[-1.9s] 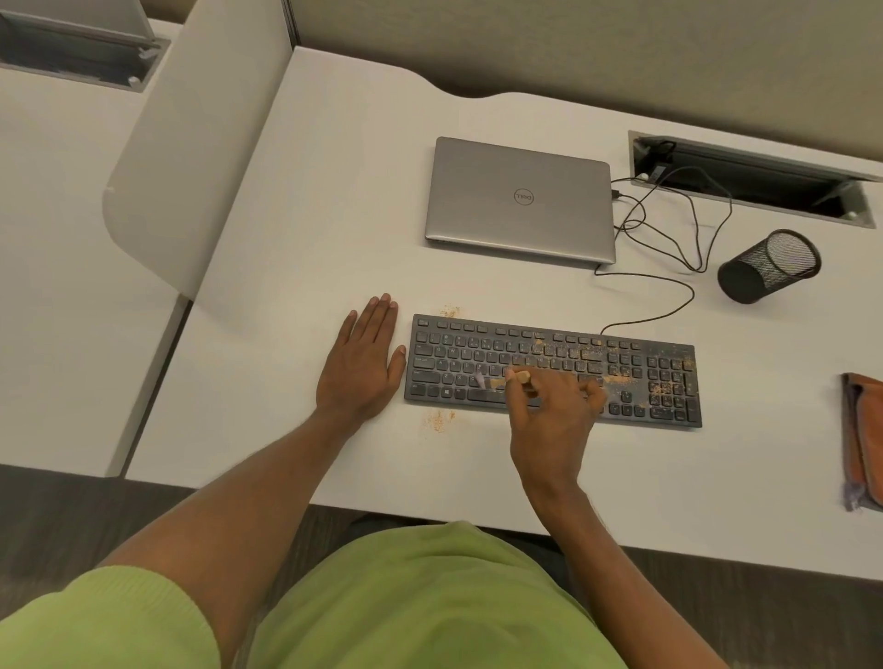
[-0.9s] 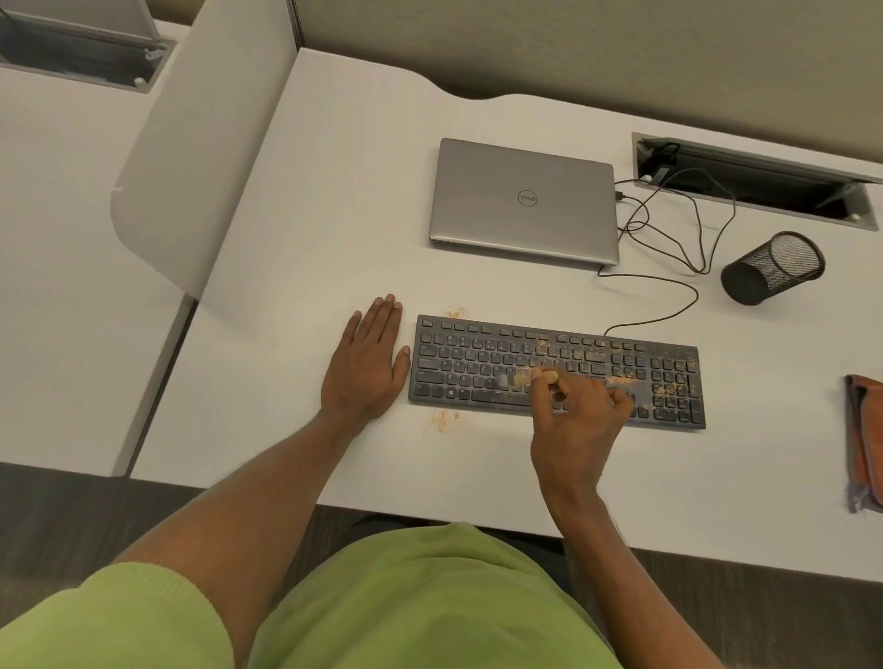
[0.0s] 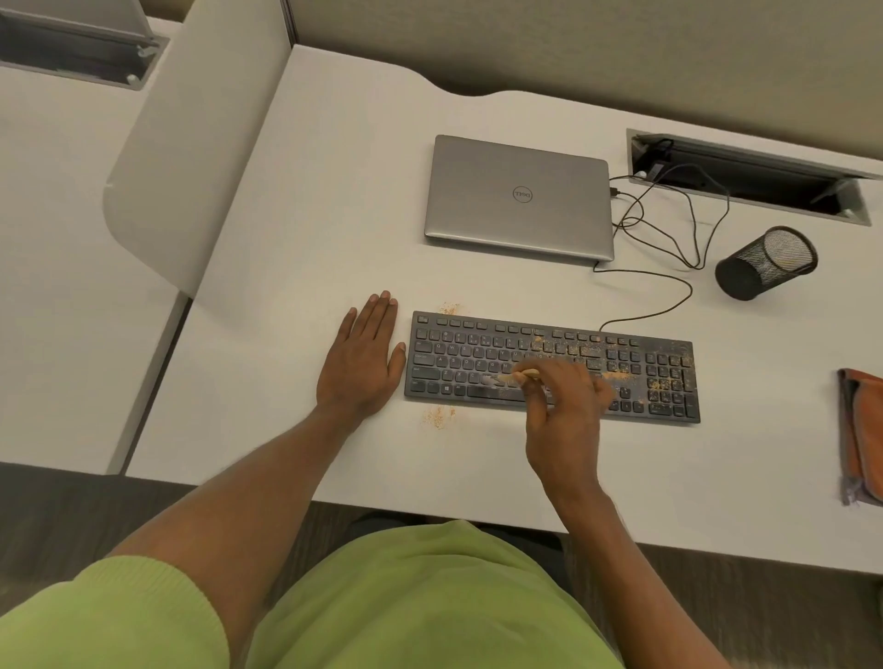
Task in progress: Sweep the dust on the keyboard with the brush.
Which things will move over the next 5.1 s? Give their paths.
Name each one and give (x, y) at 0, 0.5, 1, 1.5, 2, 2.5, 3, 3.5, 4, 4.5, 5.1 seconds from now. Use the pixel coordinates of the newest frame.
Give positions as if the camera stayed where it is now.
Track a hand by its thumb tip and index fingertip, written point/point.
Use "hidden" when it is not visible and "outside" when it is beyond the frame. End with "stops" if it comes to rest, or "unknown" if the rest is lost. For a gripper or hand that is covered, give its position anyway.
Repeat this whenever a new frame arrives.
small wooden-handled brush: (519, 377) (536, 372) (545, 371) (537, 369) (531, 388) (477, 386) (510, 391) (537, 396) (567, 413) (564, 404) (535, 370)
right hand: (523, 380)/(513, 373) (540, 377)/(531, 370) (555, 370)/(553, 365) (551, 369)/(549, 367) (540, 386)/(537, 382) (490, 389)/(483, 379) (525, 393)/(526, 381) (552, 399)/(551, 393) (584, 416)/(584, 410) (579, 407)/(579, 403) (548, 373)/(542, 363)

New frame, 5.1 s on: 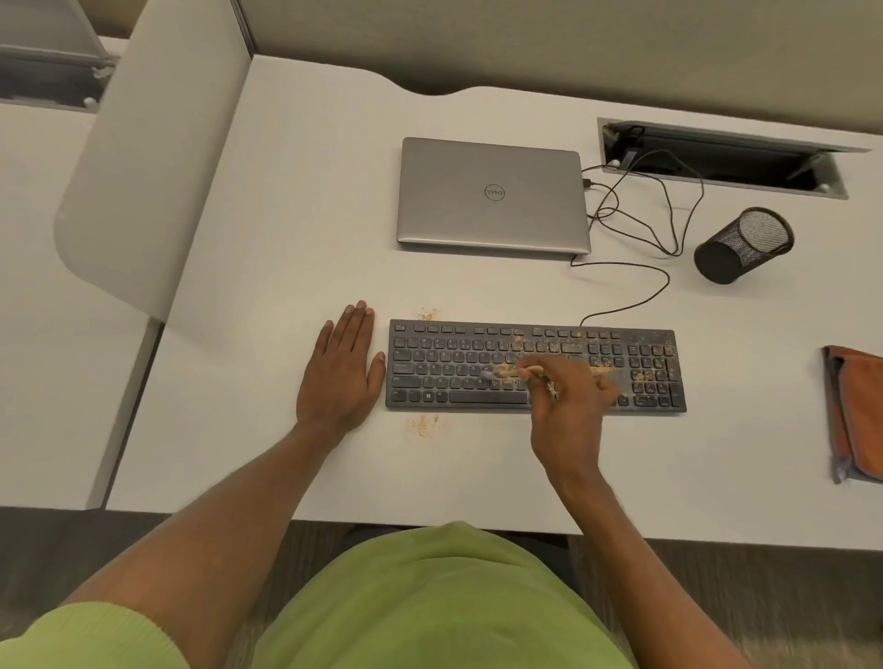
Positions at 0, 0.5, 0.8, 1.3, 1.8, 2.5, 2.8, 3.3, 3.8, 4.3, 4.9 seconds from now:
small wooden-handled brush: (513, 372) (511, 377) (547, 372) (550, 376) (539, 381) (545, 391) (538, 397) (546, 389) (556, 388) (543, 370) (529, 354)
right hand: (527, 374)/(519, 365) (523, 377)/(516, 367) (558, 372)/(554, 365) (565, 379)/(565, 376) (545, 383)/(546, 378) (558, 387)/(555, 387) (548, 393)/(545, 388) (554, 394)/(544, 384) (563, 392)/(555, 381) (553, 367)/(551, 366) (543, 345)/(541, 353)

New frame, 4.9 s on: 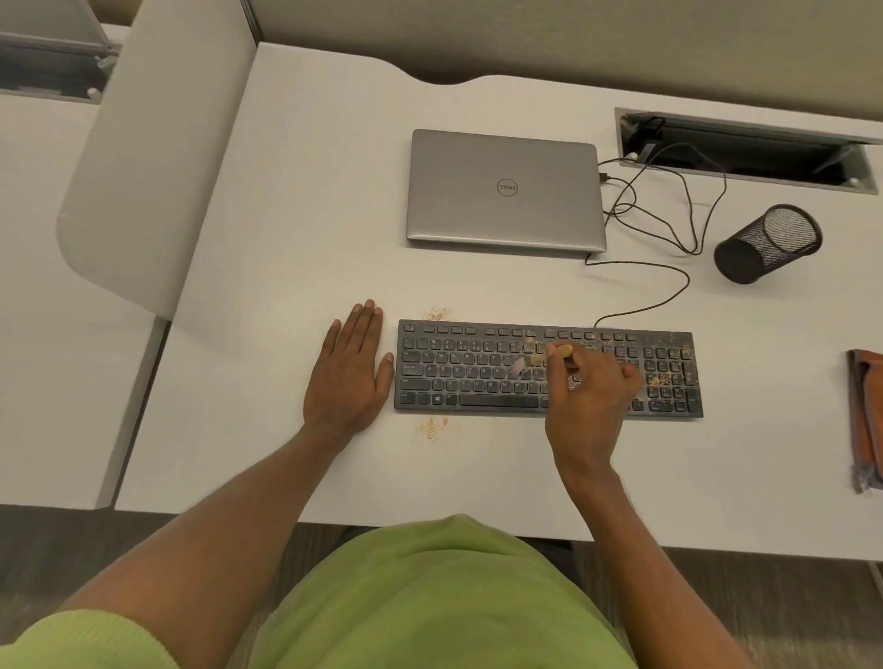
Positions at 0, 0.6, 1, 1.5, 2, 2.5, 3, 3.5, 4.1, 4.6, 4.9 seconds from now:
small wooden-handled brush: (542, 359) (538, 367) (521, 367) (527, 366) (533, 380) (539, 385) (549, 374) (562, 385) (543, 394) (536, 405) (538, 409)
right hand: (557, 350)/(555, 358) (551, 364)/(548, 366) (538, 371)/(529, 363) (544, 371)/(534, 362) (548, 380)/(543, 379) (554, 375)/(548, 377) (555, 378)/(546, 369) (573, 384)/(570, 378) (563, 394)/(561, 394) (550, 402)/(550, 403) (552, 409)/(553, 407)

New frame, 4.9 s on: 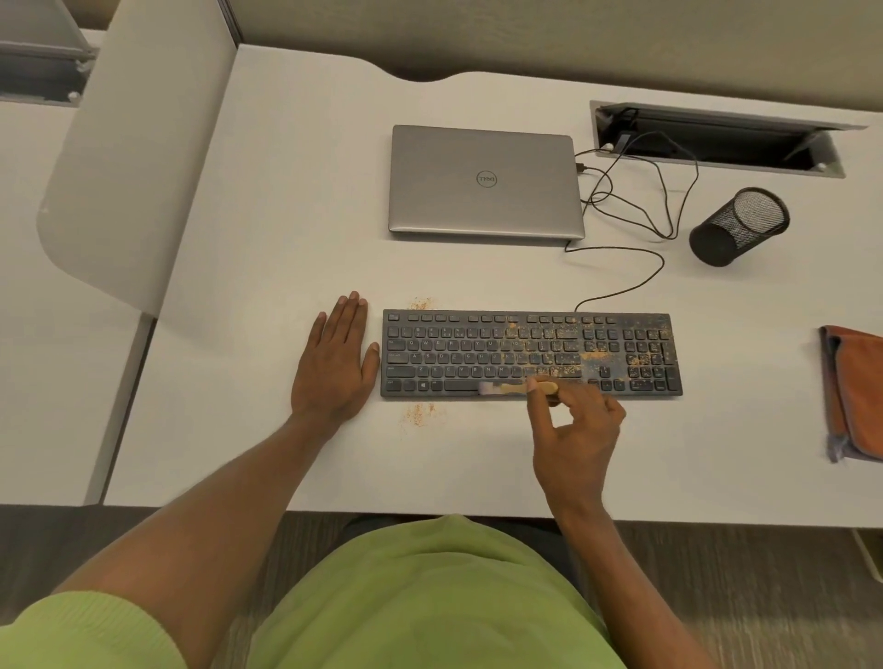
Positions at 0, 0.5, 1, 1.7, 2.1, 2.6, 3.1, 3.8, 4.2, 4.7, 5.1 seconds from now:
small wooden-handled brush: (519, 388) (528, 391) (556, 323) (534, 296) (520, 295) (508, 290) (500, 288) (514, 307) (526, 306) (527, 307) (537, 309)
right hand: (533, 387)/(533, 385) (541, 391)/(541, 389) (571, 321)/(569, 317) (548, 292)/(540, 294) (532, 290)/(526, 289) (520, 291)/(511, 284) (511, 288)/(505, 280) (523, 309)/(518, 299) (536, 307)/(528, 301) (539, 305)/(533, 300) (550, 305)/(545, 307)

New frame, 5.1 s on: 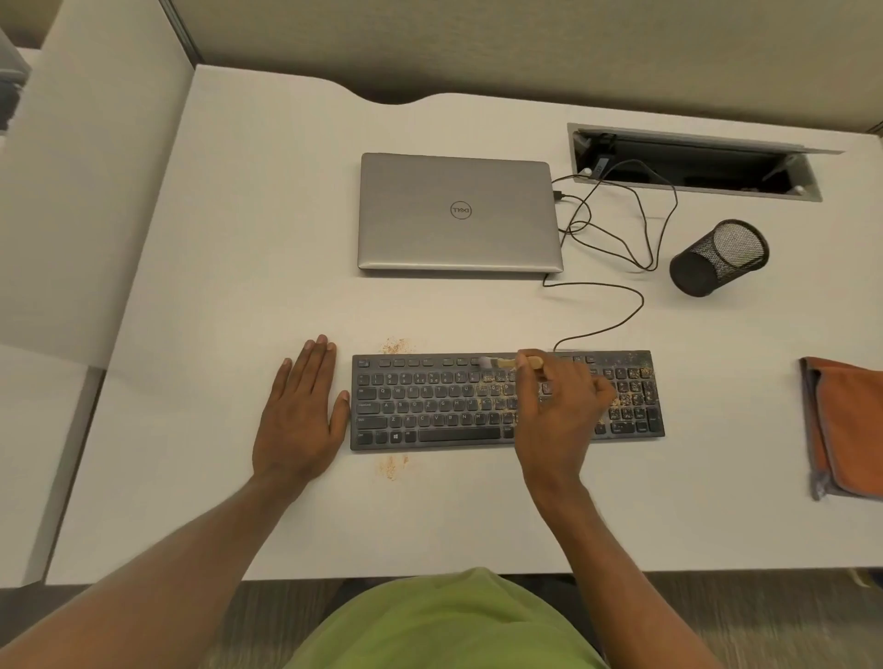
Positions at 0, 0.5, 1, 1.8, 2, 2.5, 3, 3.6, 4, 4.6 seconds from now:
small wooden-handled brush: (512, 363) (507, 371) (495, 383) (490, 382) (511, 383) (519, 384) (526, 382) (509, 384) (520, 376) (515, 383)
right hand: (525, 359)/(520, 361) (518, 372)/(517, 368) (505, 384)/(505, 378) (500, 377)/(492, 376) (520, 382)/(512, 377) (529, 386)/(520, 381) (538, 386)/(531, 376) (517, 389)/(510, 378) (531, 379)/(533, 369) (528, 382)/(526, 379)

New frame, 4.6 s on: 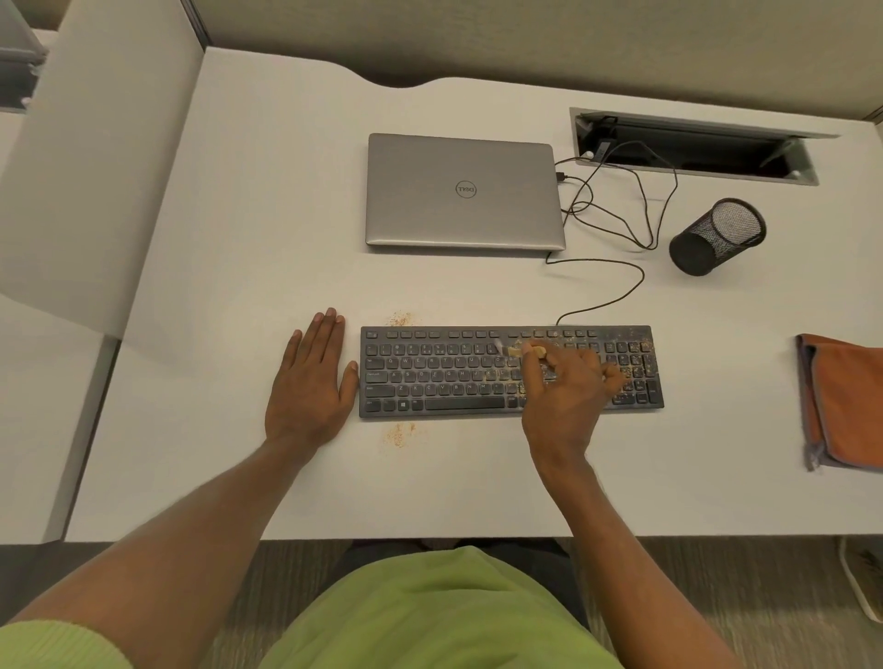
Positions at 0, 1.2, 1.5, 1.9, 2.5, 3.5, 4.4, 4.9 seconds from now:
small wooden-handled brush: (520, 349) (508, 347) (531, 347) (529, 356) (511, 362) (511, 376) (514, 385) (513, 386)
right hand: (532, 348)/(530, 345) (516, 344)/(508, 341) (538, 349)/(530, 344) (535, 361)/(529, 353) (520, 363)/(515, 356) (523, 377)/(522, 371) (525, 389)/(521, 378) (525, 391)/(520, 380)

